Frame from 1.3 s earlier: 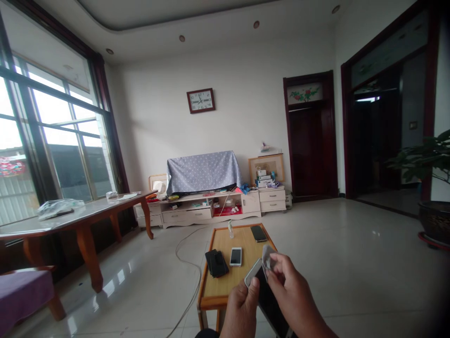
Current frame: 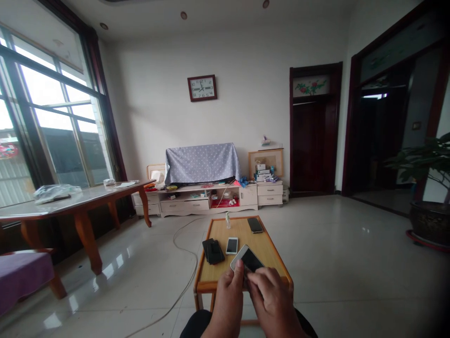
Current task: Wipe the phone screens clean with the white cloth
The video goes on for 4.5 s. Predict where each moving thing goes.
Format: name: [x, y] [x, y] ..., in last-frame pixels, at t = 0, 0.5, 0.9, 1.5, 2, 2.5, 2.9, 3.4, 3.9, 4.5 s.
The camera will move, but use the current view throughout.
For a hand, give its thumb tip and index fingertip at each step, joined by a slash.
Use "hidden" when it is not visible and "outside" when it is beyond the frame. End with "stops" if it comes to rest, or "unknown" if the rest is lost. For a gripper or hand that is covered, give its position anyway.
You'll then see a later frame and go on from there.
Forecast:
white smartphone with black screen: [254, 265] [252, 280] [249, 276] [248, 260] [252, 274] [254, 261] [249, 259] [246, 261] [249, 259] [250, 253]
small white cloth: [251, 262] [251, 256] [247, 255] [241, 262] [253, 253] [247, 264] [249, 270] [256, 268] [270, 255] [268, 276]
left hand: [244, 263]/[252, 276] [242, 264]/[249, 263] [240, 263]/[249, 264] [239, 265]/[247, 267] [246, 265]/[255, 277] [248, 267]/[253, 277] [243, 263]/[245, 273] [236, 260]/[239, 273] [237, 258]/[240, 265] [239, 252]/[241, 263]
right hand: [256, 275]/[250, 271] [254, 266]/[250, 266] [250, 264]/[247, 266] [247, 267]/[243, 269] [256, 264]/[253, 262] [255, 271]/[252, 272] [257, 272]/[255, 275] [262, 272]/[260, 274] [273, 265]/[270, 266] [277, 277]/[272, 280]

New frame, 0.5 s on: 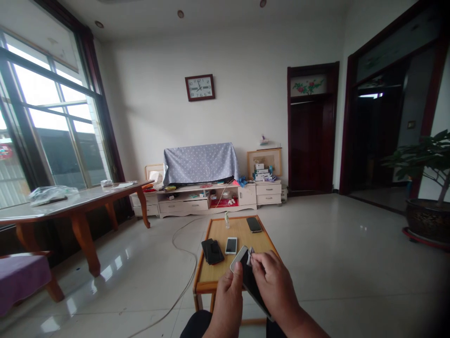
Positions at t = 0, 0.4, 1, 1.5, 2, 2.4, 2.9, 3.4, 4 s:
white smartphone with black screen: [251, 280] [248, 276] [247, 260] [251, 274] [253, 261] [249, 259] [245, 261] [249, 259] [249, 253]
small white cloth: [250, 256] [247, 255] [241, 262] [253, 253] [247, 264] [248, 270] [256, 268] [269, 254] [267, 275]
left hand: [241, 265]/[248, 263] [239, 264]/[248, 264] [239, 265]/[247, 267] [245, 265]/[255, 277] [247, 267]/[253, 277] [242, 263]/[245, 273] [235, 260]/[239, 274] [236, 258]/[239, 265] [238, 253]/[241, 263]
right hand: [253, 266]/[249, 266] [250, 264]/[246, 266] [246, 268]/[242, 269] [255, 264]/[252, 263] [254, 271]/[251, 272] [257, 272]/[254, 275] [261, 272]/[259, 274] [272, 264]/[269, 266] [276, 277]/[272, 280]

